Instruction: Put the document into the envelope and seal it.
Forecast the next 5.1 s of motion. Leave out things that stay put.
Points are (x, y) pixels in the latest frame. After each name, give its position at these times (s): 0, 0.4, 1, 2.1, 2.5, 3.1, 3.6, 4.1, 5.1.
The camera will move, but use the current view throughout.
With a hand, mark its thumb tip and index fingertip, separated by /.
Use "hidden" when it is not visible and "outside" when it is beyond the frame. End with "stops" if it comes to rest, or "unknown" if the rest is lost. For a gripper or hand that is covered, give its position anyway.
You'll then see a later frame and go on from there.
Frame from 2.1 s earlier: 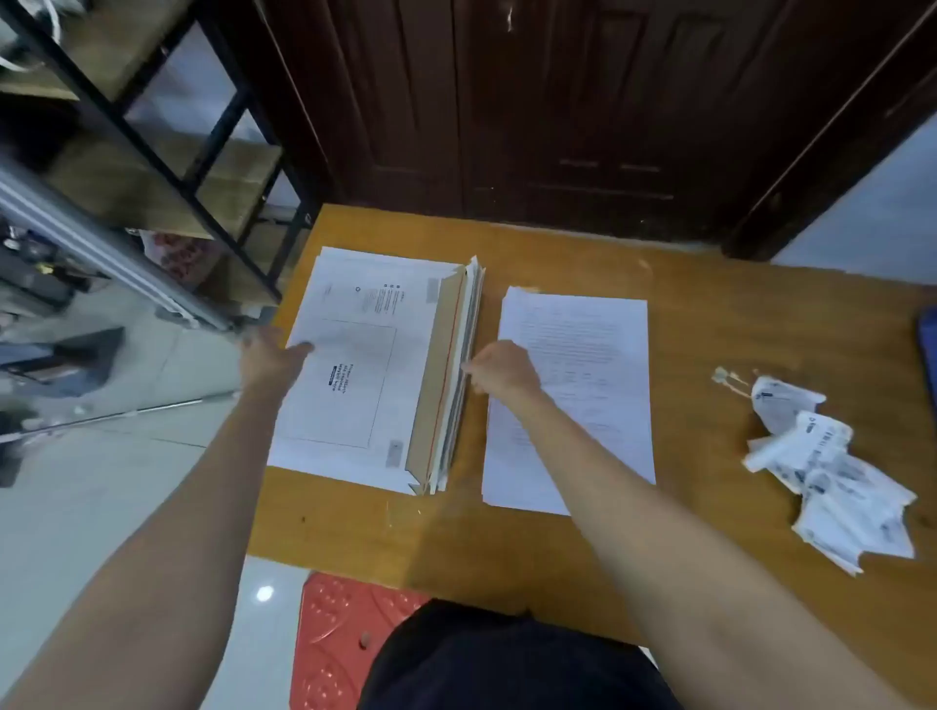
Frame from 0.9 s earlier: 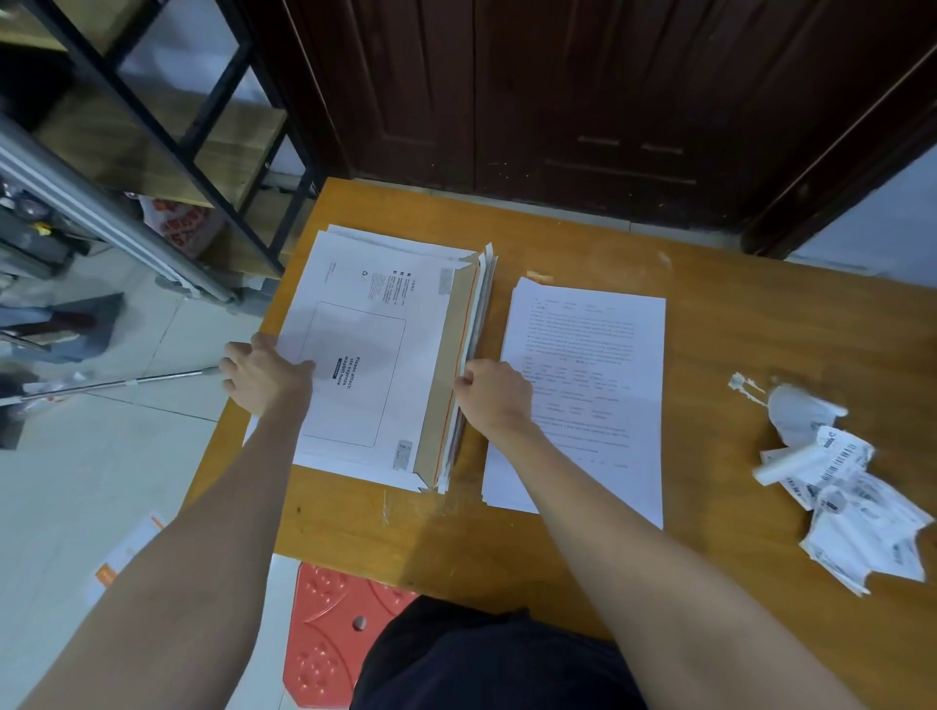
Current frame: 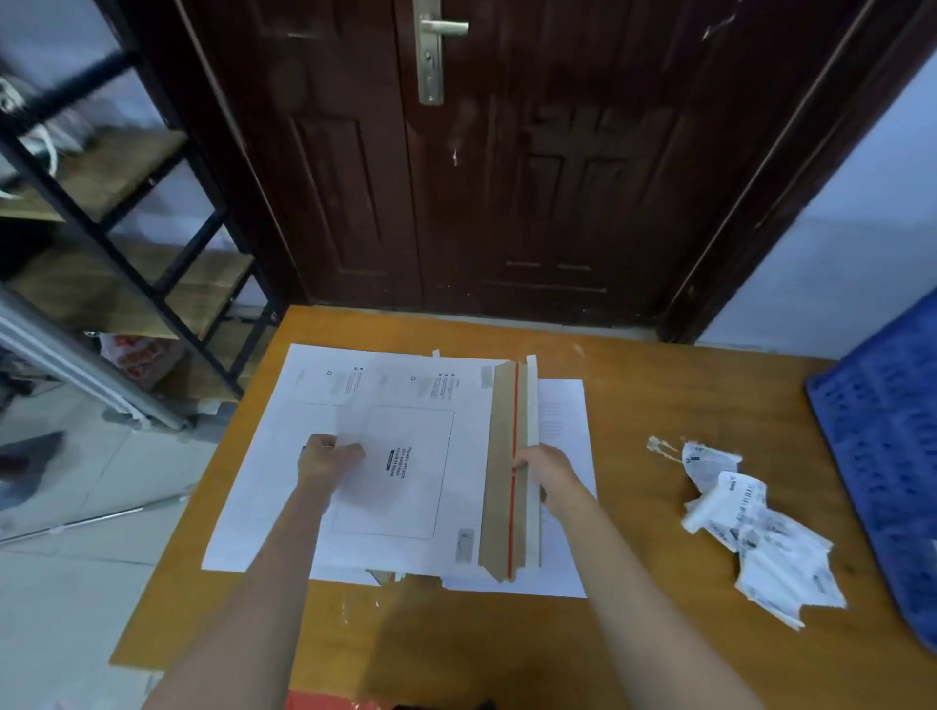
white cardboard envelope: (425, 466) (445, 480) (444, 476) (441, 462) (438, 455) (433, 445) (417, 428) (405, 435) (412, 447)
printed paper document: (556, 476) (556, 476) (556, 476) (556, 476) (556, 476) (556, 476) (556, 476) (556, 476) (533, 479)
left hand: (365, 450)/(351, 454) (474, 448)/(438, 418) (503, 471)/(468, 410) (469, 429)/(477, 411) unknown
right hand: (512, 468)/(506, 462) (514, 476)/(509, 475) (505, 462)/(500, 467) (458, 414)/(448, 384) unknown

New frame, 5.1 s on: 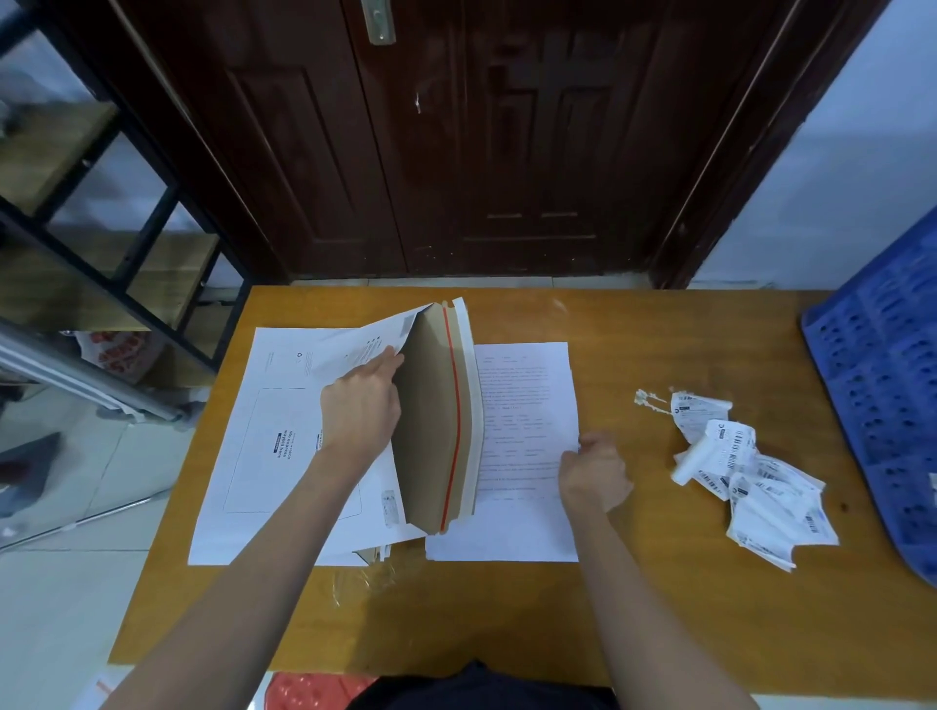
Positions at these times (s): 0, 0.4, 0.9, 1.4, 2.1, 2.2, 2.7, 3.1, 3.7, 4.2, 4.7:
white cardboard envelope: (384, 427) (384, 432) (389, 446) (387, 442) (388, 438) (387, 439) (389, 433) (389, 431) (394, 435) (398, 434) (402, 436)
printed paper document: (509, 449) (525, 450) (524, 435) (501, 411) (531, 388) (545, 371) (508, 438) (480, 416) (486, 424) (482, 424) (473, 420)
left hand: (386, 395)/(394, 367) (390, 390)/(398, 361) (409, 392)/(419, 359) (413, 386)/(425, 354) (416, 384)/(426, 349) (414, 382)/(424, 348) (412, 371)/(418, 335) (415, 369)/(421, 334) (416, 363)/(419, 328) (423, 361)/(423, 325) (425, 364)/(426, 331)
right hand: (579, 454)/(585, 440) (606, 442)/(605, 431) (582, 369)/(580, 367) (613, 294)/(612, 304) (636, 293)/(634, 291) (652, 288)/(652, 285) (596, 338)/(595, 335) (575, 330)/(568, 329) (554, 361)/(556, 356) (551, 358)/(553, 352) (542, 370)/(542, 351)

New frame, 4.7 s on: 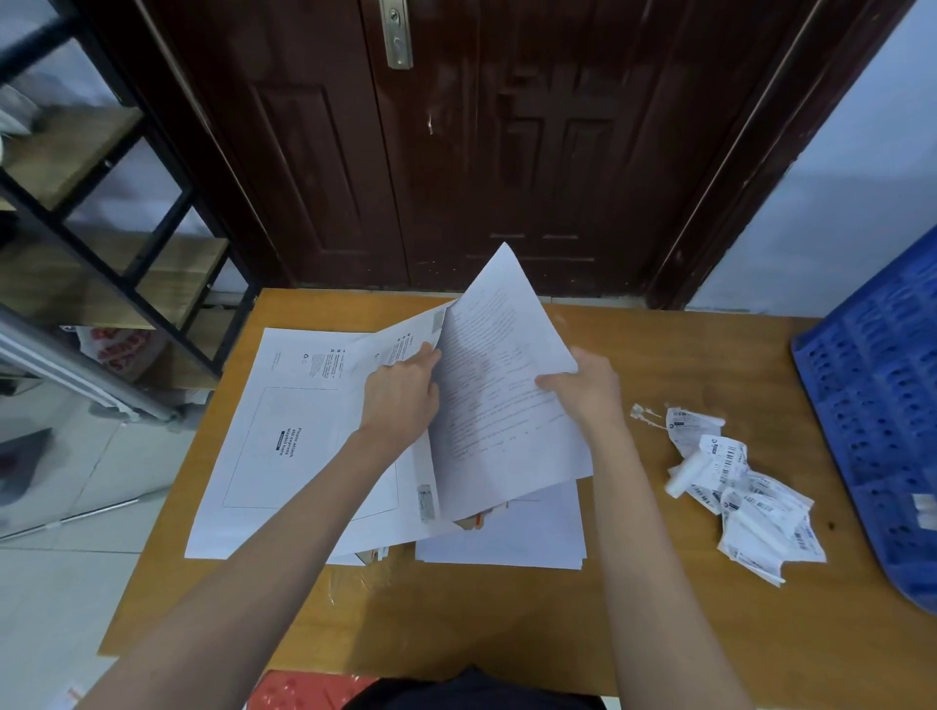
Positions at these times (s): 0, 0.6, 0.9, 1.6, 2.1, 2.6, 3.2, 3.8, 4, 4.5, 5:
white cardboard envelope: (406, 436) (414, 435) (412, 435) (418, 425) (424, 417) (442, 409) (427, 415) (425, 411) (425, 415) (437, 410) (433, 469)
printed paper document: (498, 392) (482, 401) (478, 403) (473, 395) (469, 382) (479, 376) (468, 385) (464, 383) (463, 387) (476, 389) (480, 388)
left hand: (432, 366)/(434, 335) (432, 363)/(435, 329) (431, 362)/(436, 327) (433, 358)/(441, 323) (435, 354)/(441, 316) (453, 354)/(465, 316) (435, 356)/(438, 310) (425, 352)/(431, 304) (423, 354)/(428, 309) (440, 354)/(446, 309) (431, 372)/(430, 370)
right hand: (544, 377)/(545, 359) (494, 416)/(504, 372) (484, 422)/(496, 374) (488, 424)/(501, 379) (476, 419)/(486, 391) (474, 402)/(473, 391) (452, 440)/(471, 400) (468, 428)/(475, 395) (455, 436)/(460, 403) (480, 411)/(474, 410) (496, 396)/(509, 380)

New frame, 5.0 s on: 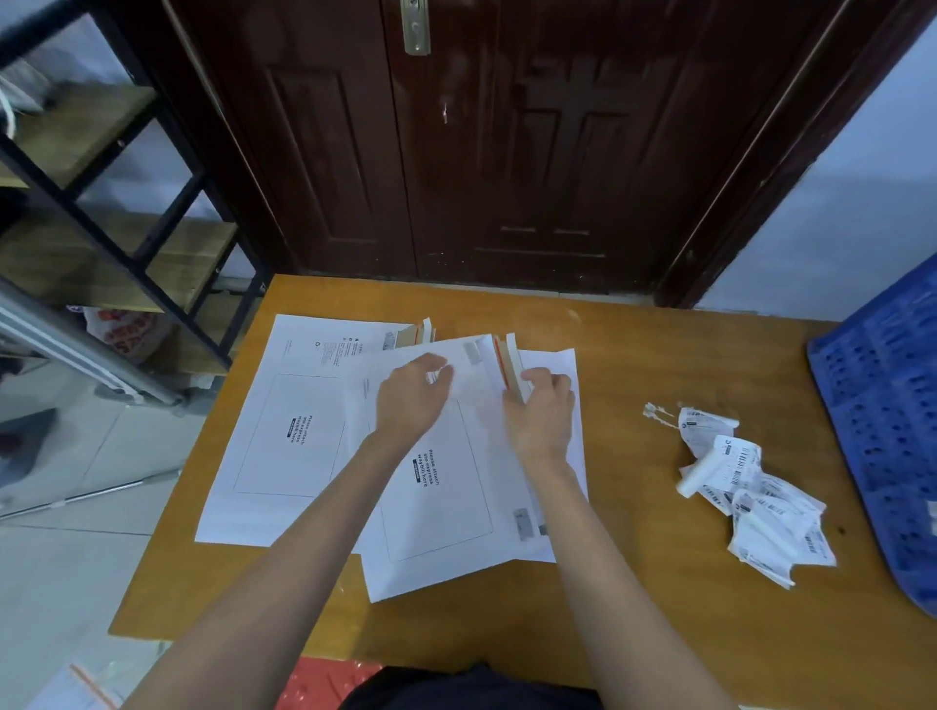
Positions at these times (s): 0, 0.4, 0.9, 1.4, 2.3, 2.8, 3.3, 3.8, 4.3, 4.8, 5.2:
white cardboard envelope: (447, 461) (463, 464) (498, 487) (520, 520) (522, 506) (510, 511) (503, 529) (499, 541) (502, 548) (506, 551) (515, 547)
printed paper document: (495, 382) (498, 381) (500, 404) (512, 439) (523, 429) (508, 430) (494, 442) (496, 454) hidden hidden hidden
left hand: (447, 364)/(445, 362) (424, 412)/(428, 402) (491, 434)/(487, 401) (510, 464)/(504, 455) (507, 456)/(514, 446) (497, 457)/(499, 444) (482, 488)/(457, 417) (482, 499)/(460, 436) (470, 494)/(450, 477) (468, 488)/(468, 462) (450, 484)/(444, 453)
right hand: (511, 390)/(525, 375) (504, 444)/(505, 426) (520, 418)/(502, 411) (508, 425)/(491, 423) (517, 432)/(513, 440) (500, 399)/(494, 397) (511, 447)/(526, 432) (509, 470)/(524, 449) (521, 497)/(549, 468) (514, 495)/(518, 469) (505, 490)/(524, 477)

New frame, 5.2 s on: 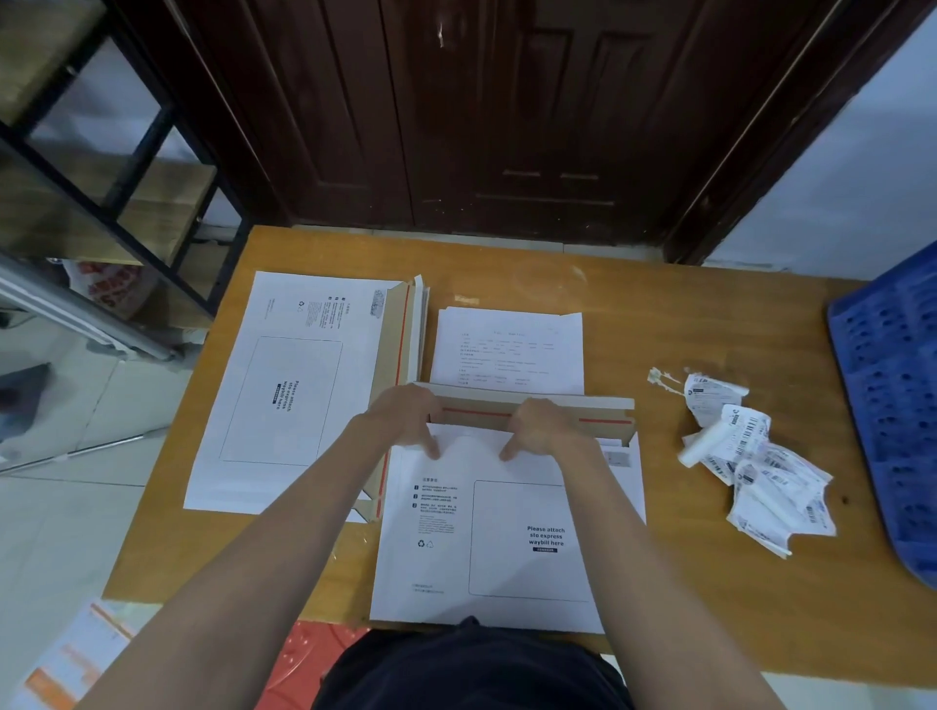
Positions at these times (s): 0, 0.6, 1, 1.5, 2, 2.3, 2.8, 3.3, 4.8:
white cardboard envelope: (509, 515) (514, 512) (514, 516) (508, 515) (514, 515) (500, 498) stops
left hand: (443, 453)/(437, 420) (475, 453)/(464, 421) (470, 478)/(466, 439) (459, 481)/(474, 432) (458, 473)/(439, 458) (452, 450)/(442, 405) (511, 524)/(486, 447) (469, 470)/(449, 420) (433, 417)/(410, 399)
right hand: (500, 459)/(521, 447) (464, 464)/(465, 442) (481, 484)/(493, 457) (477, 475)/(493, 442) (495, 481)/(511, 454) (505, 471)/(529, 415) (497, 477)/(515, 459) (495, 502)/(527, 459) (565, 393)/(570, 408)

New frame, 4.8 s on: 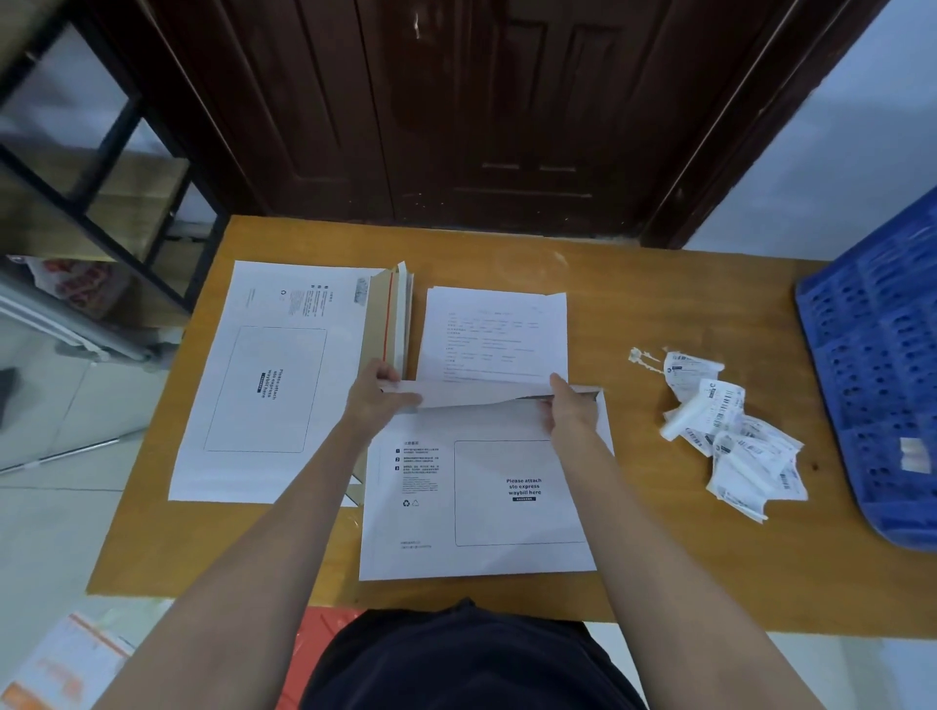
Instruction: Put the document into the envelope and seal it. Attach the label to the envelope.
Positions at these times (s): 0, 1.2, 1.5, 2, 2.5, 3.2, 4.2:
white cardboard envelope: (490, 480) (497, 492) (494, 501) (493, 502) (483, 499) stops
left hand: (421, 400)/(397, 382) (396, 418)/(393, 407) (387, 420)/(390, 424) (414, 421)/(396, 414) (438, 422)/(439, 373) (562, 497)/(589, 436) (493, 472)/(472, 418)
right hand: (549, 373)/(555, 388) (441, 434)/(426, 434) (438, 445)/(422, 444) (447, 460)/(413, 414) (577, 412)/(580, 425) (595, 454)/(588, 460) (551, 450)/(557, 442)

